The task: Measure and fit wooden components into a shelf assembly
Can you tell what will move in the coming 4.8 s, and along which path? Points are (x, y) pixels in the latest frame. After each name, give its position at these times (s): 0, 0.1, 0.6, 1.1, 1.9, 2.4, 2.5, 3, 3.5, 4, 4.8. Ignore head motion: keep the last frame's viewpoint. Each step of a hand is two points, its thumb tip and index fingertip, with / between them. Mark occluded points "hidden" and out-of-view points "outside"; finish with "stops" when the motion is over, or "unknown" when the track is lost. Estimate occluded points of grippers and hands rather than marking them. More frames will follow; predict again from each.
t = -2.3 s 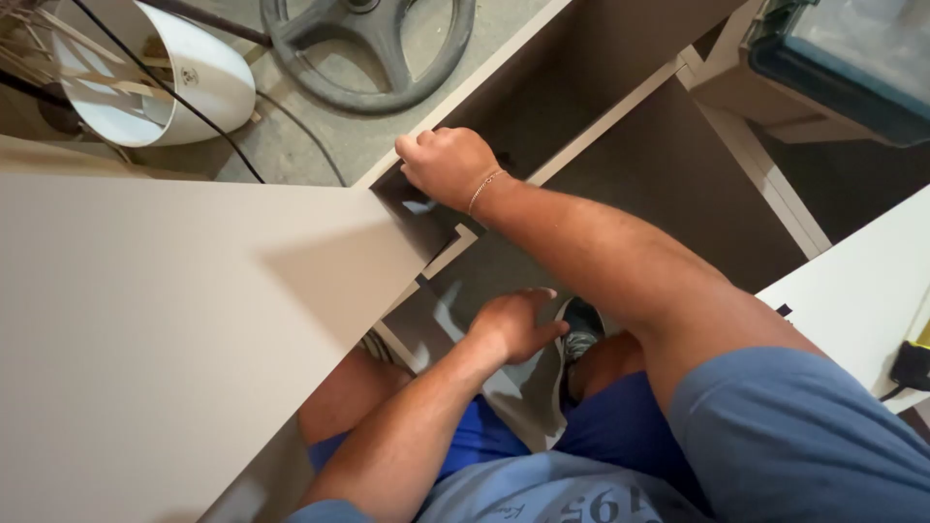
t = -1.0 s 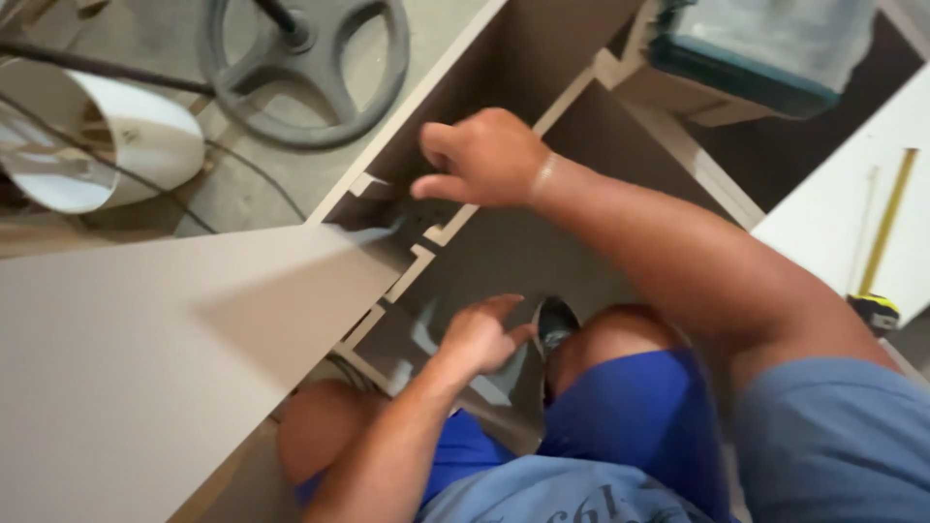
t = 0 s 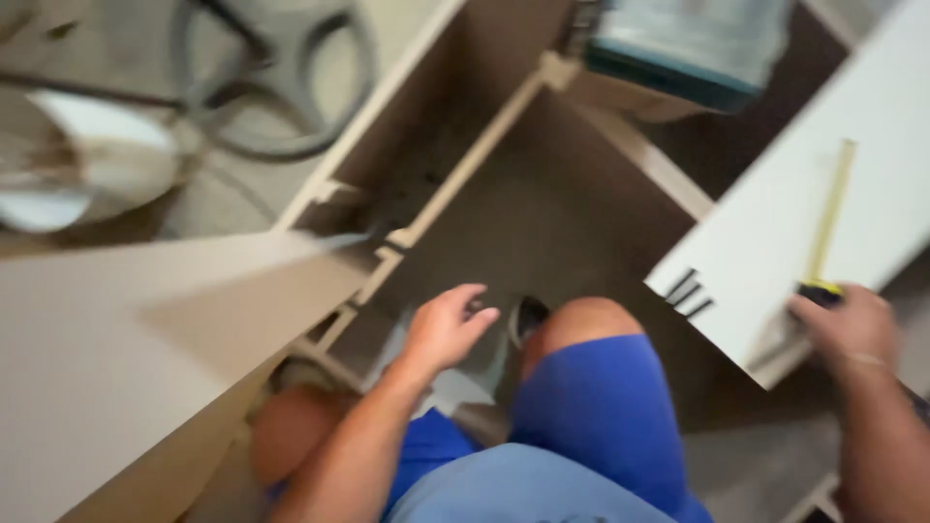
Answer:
yellow and black tape measure: (821, 295) (827, 297) (680, 272) (407, 87) (371, 107) (373, 113) (375, 114) (379, 118) stops
left hand: (492, 315)/(485, 289) (489, 309)/(484, 287) (469, 284)/(468, 292) (485, 298)/(475, 300) (454, 269)/(452, 269) (378, 196)/(325, 214) (370, 193)/(322, 219) (359, 193)/(343, 219) (358, 185)/(357, 213) (350, 189)/(356, 211) (350, 186)/(359, 208)
right hand: (792, 301)/(823, 304) (798, 304)/(813, 304) (651, 301)/(682, 258) (423, 92)/(407, 74) (392, 107)/(369, 97) (396, 112)/(371, 101) (397, 114)/(372, 101) (400, 117)/(377, 105) stops

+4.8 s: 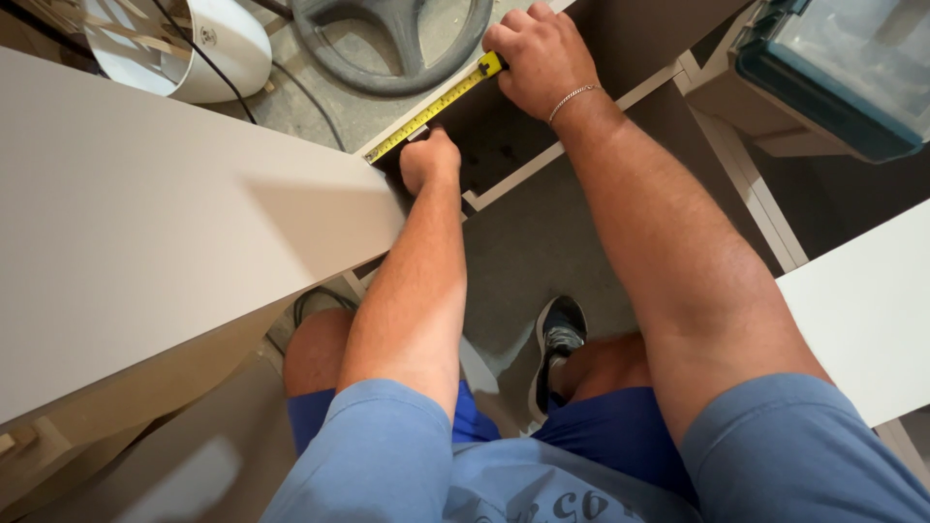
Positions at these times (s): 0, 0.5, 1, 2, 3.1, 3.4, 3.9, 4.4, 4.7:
yellow and black tape measure: (493, 62) (493, 63) (495, 63) (496, 64) (495, 64) (495, 64) (497, 65) (496, 63) (511, 33)
right hand: (508, 70)/(494, 49) (513, 71)/(494, 50) (508, 71)/(495, 50) (511, 73)/(497, 50) (510, 69)/(497, 50) (511, 72)/(496, 51) (513, 71)/(498, 50) (510, 70)/(497, 48) (516, 48)/(514, 15)

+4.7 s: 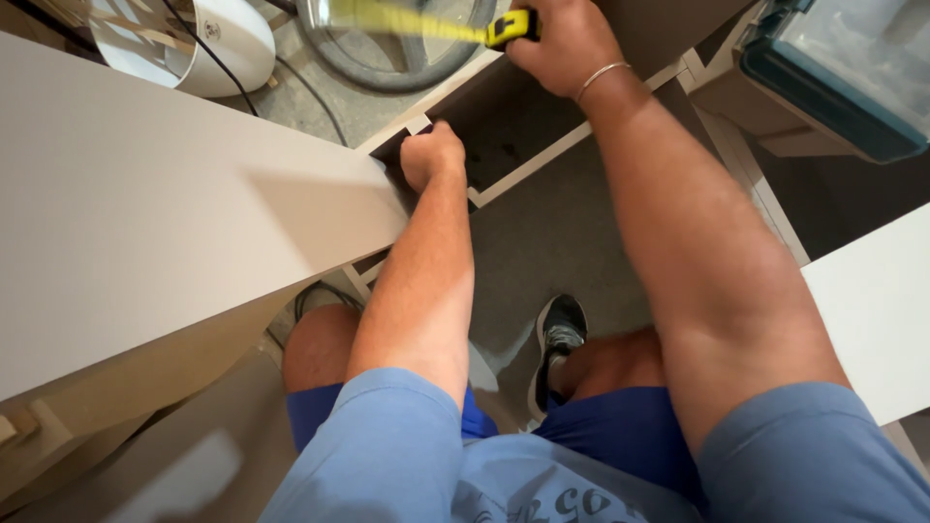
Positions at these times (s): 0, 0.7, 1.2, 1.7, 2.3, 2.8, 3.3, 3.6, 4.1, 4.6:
yellow and black tape measure: (511, 28) (442, 100) (439, 104) (439, 105) (467, 65) (507, 54) (506, 62) (501, 66) (498, 67) (499, 43)
left hand: (439, 125)/(437, 143) (453, 128)/(444, 141) (449, 148)/(442, 152) (446, 141)/(440, 152) (444, 126)/(436, 146) (450, 128)/(436, 154) (454, 128)/(438, 154) (454, 129)/(437, 157) (452, 130)/(437, 157) (449, 146)/(440, 165)
right hand: (516, 44)/(515, 10) (424, 104)/(446, 106) (423, 102)/(446, 109) (428, 103)/(445, 108) (448, 86)/(459, 65) (512, 69)/(504, 44) (511, 75)/(503, 52) (507, 76)/(502, 56) (506, 75)/(501, 57) (504, 55)/(498, 38)

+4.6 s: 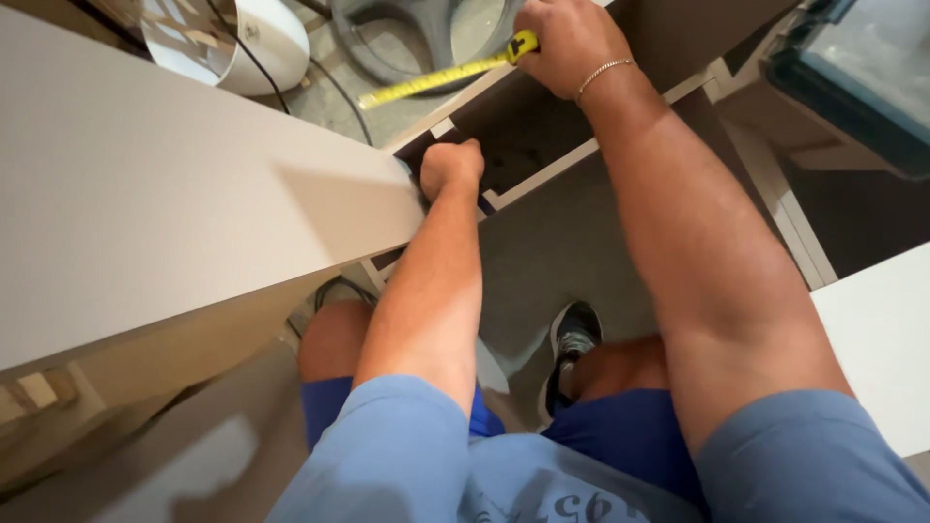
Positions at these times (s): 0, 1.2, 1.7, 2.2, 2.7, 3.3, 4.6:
yellow and black tape measure: (525, 44) outside outside stops
black adhesive tape strip: hidden (760, 368) (760, 368) (753, 367) (756, 361) (739, 350) (613, 208)
left hand: (471, 145)/(462, 164) (544, 220)/(539, 209) (536, 255)/(533, 248) (537, 256)/(534, 251) (538, 258)/(535, 252) (537, 257)/(534, 253) (611, 200)/(618, 197)
right hand: (529, 56)/(524, 39) outside (797, 354)/(835, 351) (740, 371)/(752, 380) (720, 368)/(750, 362) (734, 343)/(741, 349) (598, 286)/(619, 230)

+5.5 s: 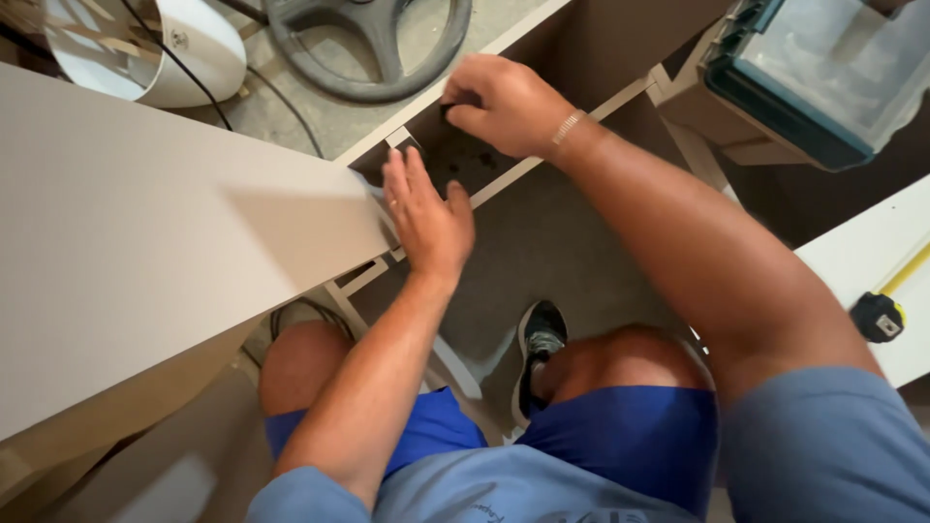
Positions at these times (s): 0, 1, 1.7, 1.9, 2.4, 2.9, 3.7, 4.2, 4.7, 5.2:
black adhesive tape strip: (446, 110) (427, 120) (417, 131) (408, 130) (401, 125) (398, 121) (391, 115) (392, 116) (396, 129) (398, 128)
left hand: (451, 185)/(408, 149) (405, 150)/(391, 133) (399, 145)/(396, 140) (393, 137)/(397, 139) stops
right hand: (454, 109)/(452, 104) (435, 126)/(427, 114) (421, 135)/(417, 127) (412, 130)/(408, 125) (408, 119)/(402, 117) (402, 115)/(396, 112) (400, 116)/(401, 107) (410, 126)/(413, 131) (403, 124)/(410, 125) (398, 117)/(407, 124)

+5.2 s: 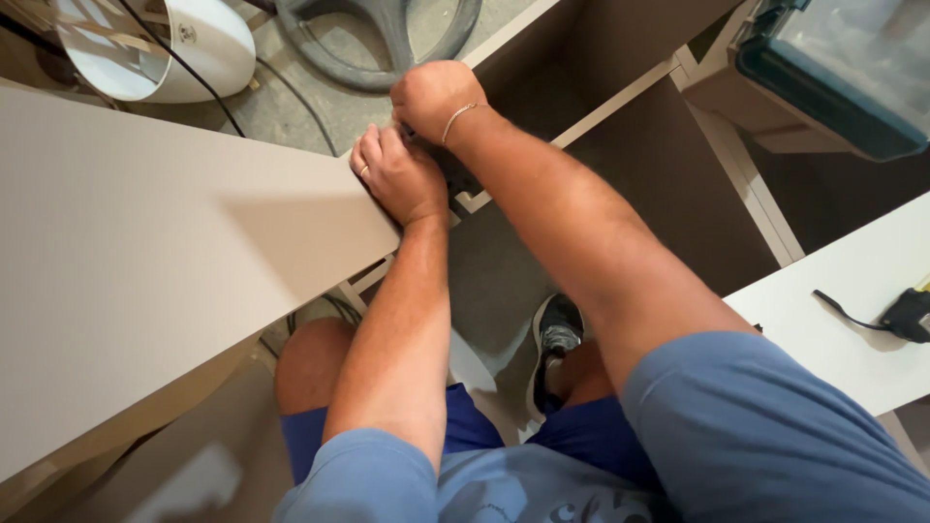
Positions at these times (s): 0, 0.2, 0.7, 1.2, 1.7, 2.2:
left hand: (397, 130)/(399, 138) (400, 134)/(400, 140) (409, 130)/(399, 126) (469, 189)/(435, 155) (413, 315)/(417, 303) (329, 238)/(330, 246)
right hand: (402, 108)/(411, 115) (391, 104)/(409, 107) (410, 136)/(410, 115) (406, 134)/(404, 117) (400, 110)/(390, 71) (408, 70)/(406, 40)

